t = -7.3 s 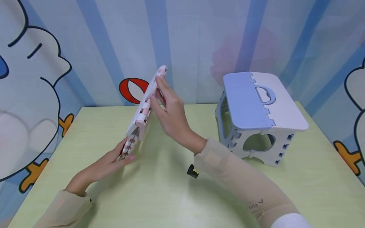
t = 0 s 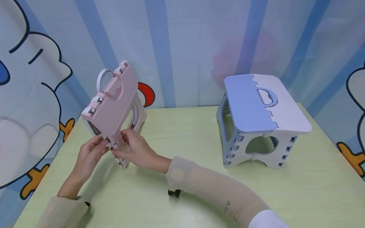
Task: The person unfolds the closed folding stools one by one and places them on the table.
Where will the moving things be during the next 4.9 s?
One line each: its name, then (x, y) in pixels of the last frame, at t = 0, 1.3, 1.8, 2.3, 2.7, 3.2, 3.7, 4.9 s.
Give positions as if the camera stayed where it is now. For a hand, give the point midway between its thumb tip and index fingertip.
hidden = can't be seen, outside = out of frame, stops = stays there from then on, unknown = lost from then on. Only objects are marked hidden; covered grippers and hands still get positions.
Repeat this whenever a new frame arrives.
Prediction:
pink and white folding stool: (114, 114) (114, 114) (114, 114) (116, 114) (118, 114) (119, 114) (121, 114) (125, 115)
right hand: (121, 141) (120, 143) (121, 143) (125, 143) (126, 142) (128, 142) (132, 143) (138, 145)

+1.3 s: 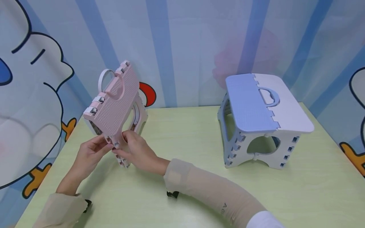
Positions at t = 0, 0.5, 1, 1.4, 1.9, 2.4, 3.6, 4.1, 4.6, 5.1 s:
pink and white folding stool: (115, 114) (115, 114) (117, 114) (119, 114) (121, 114) (122, 114) (127, 114) (128, 114) (130, 115) (131, 116)
right hand: (121, 143) (123, 142) (126, 142) (127, 141) (130, 142) (133, 143) (139, 145) (141, 145) (143, 144) (145, 144)

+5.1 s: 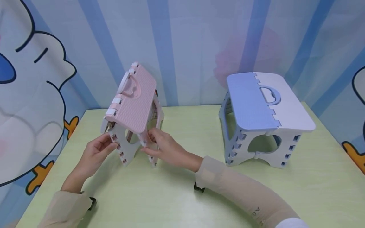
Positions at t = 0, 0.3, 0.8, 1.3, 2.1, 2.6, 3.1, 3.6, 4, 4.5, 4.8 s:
pink and white folding stool: (133, 114) (134, 114) (135, 114) (137, 115) (138, 115) (139, 115) (141, 116) (142, 116) stops
right hand: (147, 142) (148, 143) (151, 143) (153, 143) (156, 143) (158, 142) (160, 142) (162, 142) stops

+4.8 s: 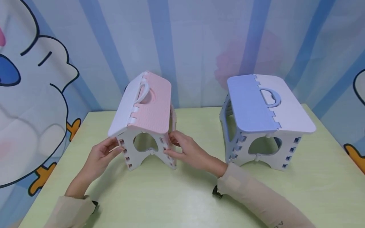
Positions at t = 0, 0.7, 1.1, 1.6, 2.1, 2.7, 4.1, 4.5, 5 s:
left hand: (128, 139) (117, 129) (114, 116) (129, 107) (135, 101) (138, 98) (139, 99) stops
right hand: (165, 144) (173, 131) (174, 110) (165, 101) (155, 97) (149, 96) (151, 99) stops

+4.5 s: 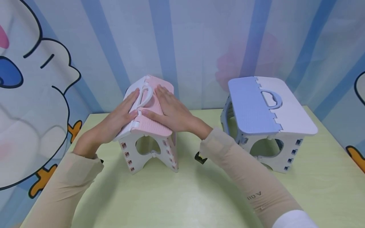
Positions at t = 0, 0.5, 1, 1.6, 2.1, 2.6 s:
left hand: (142, 101) (142, 102) (143, 103) (145, 105) (146, 107) unknown

